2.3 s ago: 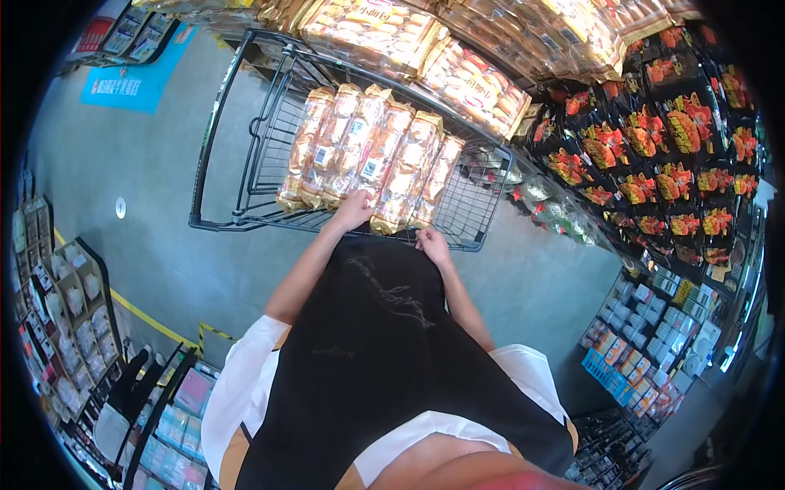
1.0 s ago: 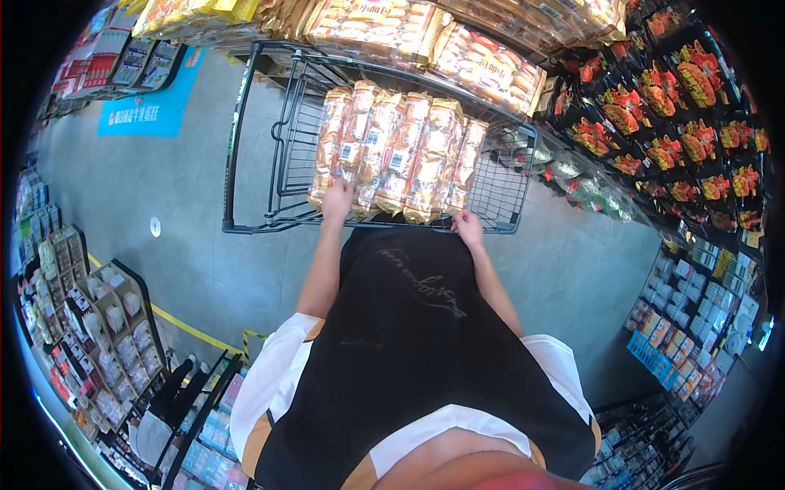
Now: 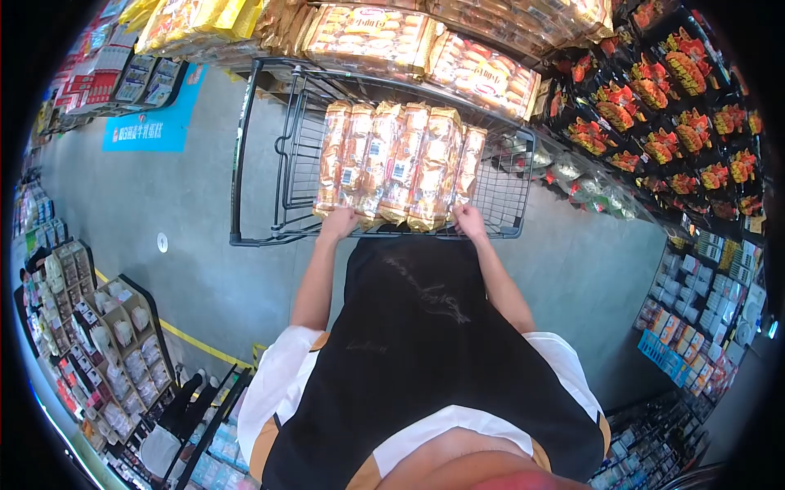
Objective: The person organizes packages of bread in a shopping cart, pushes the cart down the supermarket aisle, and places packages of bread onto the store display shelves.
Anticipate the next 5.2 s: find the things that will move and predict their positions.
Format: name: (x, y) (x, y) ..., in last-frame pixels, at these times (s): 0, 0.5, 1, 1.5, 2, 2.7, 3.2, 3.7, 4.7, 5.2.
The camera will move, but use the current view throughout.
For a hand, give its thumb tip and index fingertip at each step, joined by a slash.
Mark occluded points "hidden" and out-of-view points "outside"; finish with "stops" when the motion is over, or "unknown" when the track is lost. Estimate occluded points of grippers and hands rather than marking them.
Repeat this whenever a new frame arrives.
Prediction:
gold package of bread rolls: (370, 34) (370, 34) (367, 37) (435, 135) (475, 174) (480, 177) (475, 176) (461, 174) stops
left hand: (354, 215)/(350, 217) (351, 235)/(349, 238) (341, 272)/(344, 274) (402, 178)/(400, 167) (475, 216)/(456, 180) (471, 212)/(461, 180) (461, 242)/(459, 216) (379, 235)/(365, 228) stops
right hand: (457, 209)/(456, 216) (423, 75)/(435, 72) (411, 56)/(410, 69) (430, 198)/(428, 217) (494, 250)/(496, 259) (522, 240)/(521, 245) (508, 227)/(508, 232) (455, 203)/(455, 210) (490, 109)/(483, 107) (493, 93)/(479, 100)

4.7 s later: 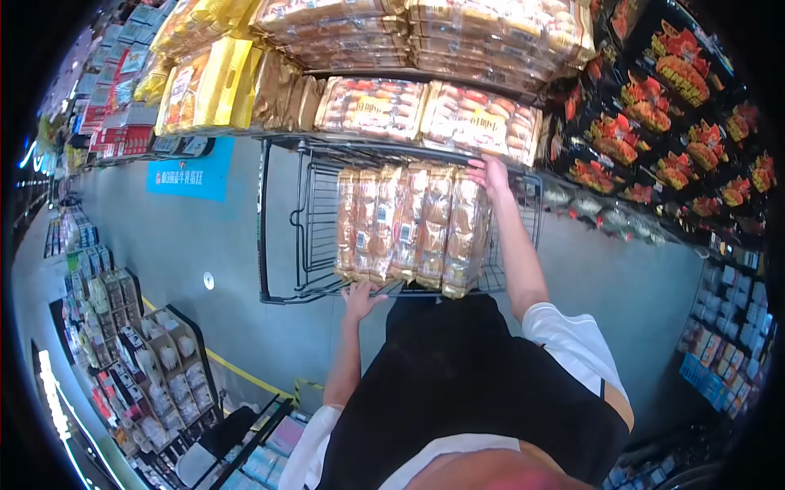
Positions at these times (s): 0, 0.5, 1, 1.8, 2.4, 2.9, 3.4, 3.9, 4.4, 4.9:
gold package of bread rolls: (481, 121) (482, 123) (482, 121) (533, 253) (488, 207) (494, 229) (498, 229) (499, 224) (493, 239) (493, 239)
right hand: (488, 162)/(482, 159) (493, 141)/(481, 150) (493, 129)/(488, 134) (560, 254)/(554, 267) (470, 238)/(477, 239) (480, 258)/(512, 234) (493, 258)/(511, 237) (499, 252)/(507, 233) (499, 283)/(501, 282) (503, 269)/(505, 270)

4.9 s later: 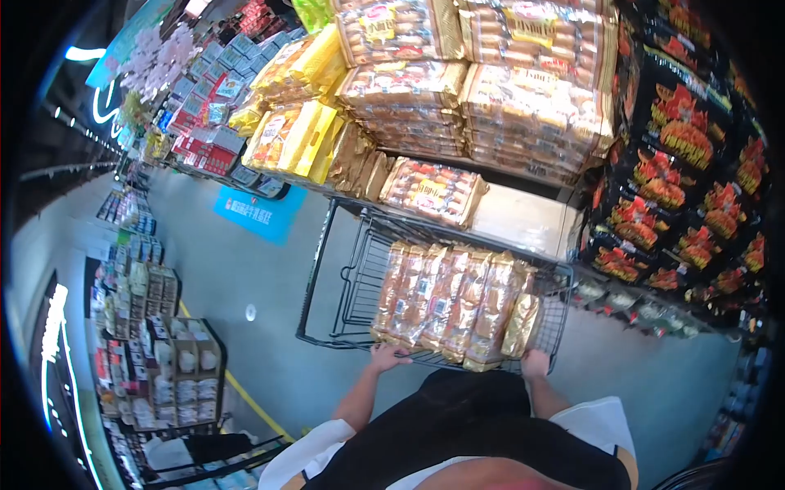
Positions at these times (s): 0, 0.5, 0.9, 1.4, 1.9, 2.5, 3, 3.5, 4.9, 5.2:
black wire shopping cart: (439, 294) (439, 294) (439, 294) (439, 294) (439, 294) (439, 294) (422, 312) (404, 307) (398, 293) (410, 291)
gold package of bread rolls: (521, 326) (521, 326) (521, 326) (521, 322) (452, 310) (432, 296) (429, 295) (399, 287) stops
gold package of bread rolls: (432, 191) (432, 191) (432, 191) (432, 191) (432, 191) (432, 191) (432, 191) (432, 191) (417, 212) (448, 293)
left hand: (411, 364)/(404, 355) (412, 364)/(407, 356) (411, 363)/(406, 355) (410, 363)/(405, 355) (409, 360)/(404, 352) (394, 325)/(385, 321) (392, 325)/(384, 322) (359, 326)/(349, 318) (349, 293)/(351, 293) (352, 295)/(354, 297)
right hand: (526, 355)/(528, 357) (527, 353)/(528, 353) (528, 350)/(529, 348) (521, 332)/(524, 334) (434, 337)/(444, 337) (521, 351)/(527, 349) (440, 322)/(457, 301) (405, 305)/(421, 280) (436, 223)/(437, 239) (432, 342)/(430, 347)

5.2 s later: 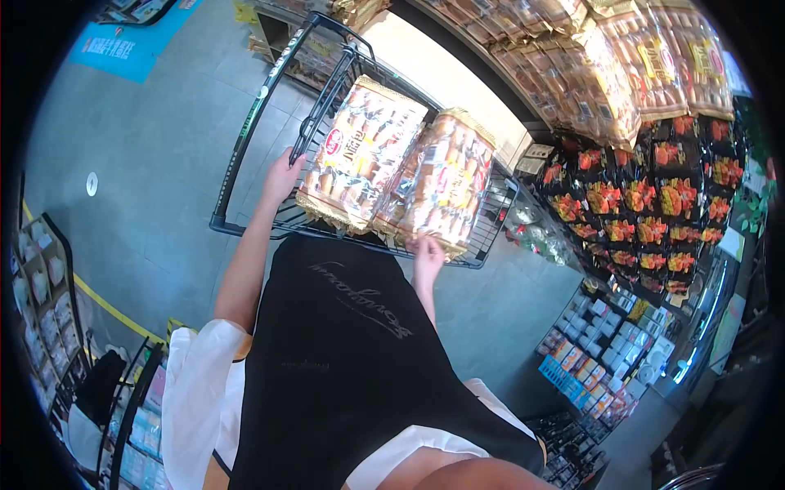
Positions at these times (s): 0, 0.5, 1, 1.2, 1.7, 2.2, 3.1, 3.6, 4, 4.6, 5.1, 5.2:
black wire shopping cart: (368, 159) (373, 159) (394, 172) (390, 175) (390, 177) (400, 192) (392, 238) (383, 252) (382, 262) (378, 274) (382, 286) (382, 287)
gold package of bread rolls: (442, 181) (431, 188) (411, 314) stops
left hand: (304, 158)/(299, 160) (304, 156)/(300, 161) (303, 160)/(298, 163) (301, 165)/(295, 159) (286, 229)/(269, 180) (290, 249)/(269, 210) (289, 318)/(270, 281) (294, 340)/(275, 305) (290, 338)/(273, 305) (287, 341)/(277, 310) (294, 349)/(281, 320) (295, 349)/(282, 320)
right hand: (422, 235)/(415, 239) (429, 230)/(446, 223) (442, 256)/(443, 254) (447, 262)/(449, 258) (443, 262)/(444, 257) (443, 275)/(451, 266) (438, 305)/(436, 302) (430, 312)/(426, 312) (423, 323)/(422, 321) (426, 352)/(429, 355) (414, 353)/(405, 350) (413, 351)/(404, 349)

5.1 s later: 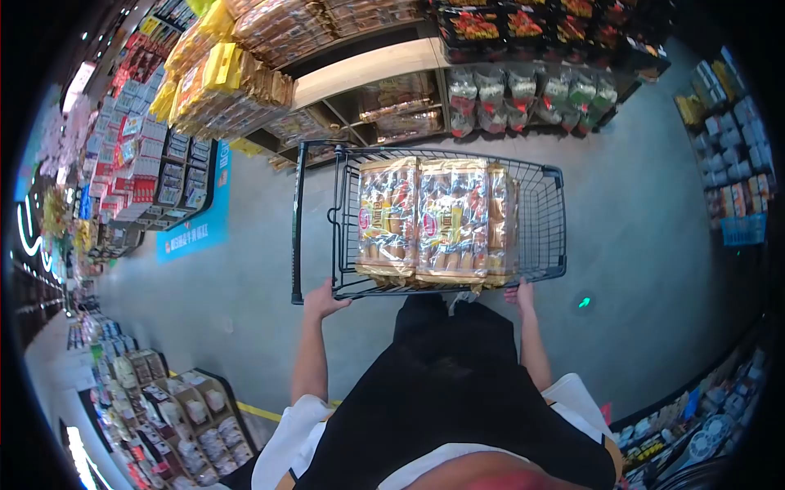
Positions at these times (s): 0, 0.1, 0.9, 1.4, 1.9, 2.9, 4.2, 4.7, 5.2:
black wire shopping cart: (432, 223) (435, 225) (427, 213) (417, 215) (415, 220) (422, 230) (374, 259) (375, 233) (377, 228)
left hand: (349, 304)/(330, 282) (350, 303)/(332, 282) (349, 297)/(328, 279) (355, 298)/(333, 286) (366, 302)/(343, 290) (365, 299)/(340, 285) (365, 271)/(343, 258) (358, 251)/(341, 239) (357, 251)/(342, 241)
right hand: (523, 276)/(515, 281) (522, 276)/(514, 281) (516, 269)/(512, 268) (515, 261)/(512, 257) (516, 246)/(513, 245) (514, 245)/(510, 245) (516, 208)/(515, 201) (505, 182)/(509, 180) (505, 182)/(510, 181)

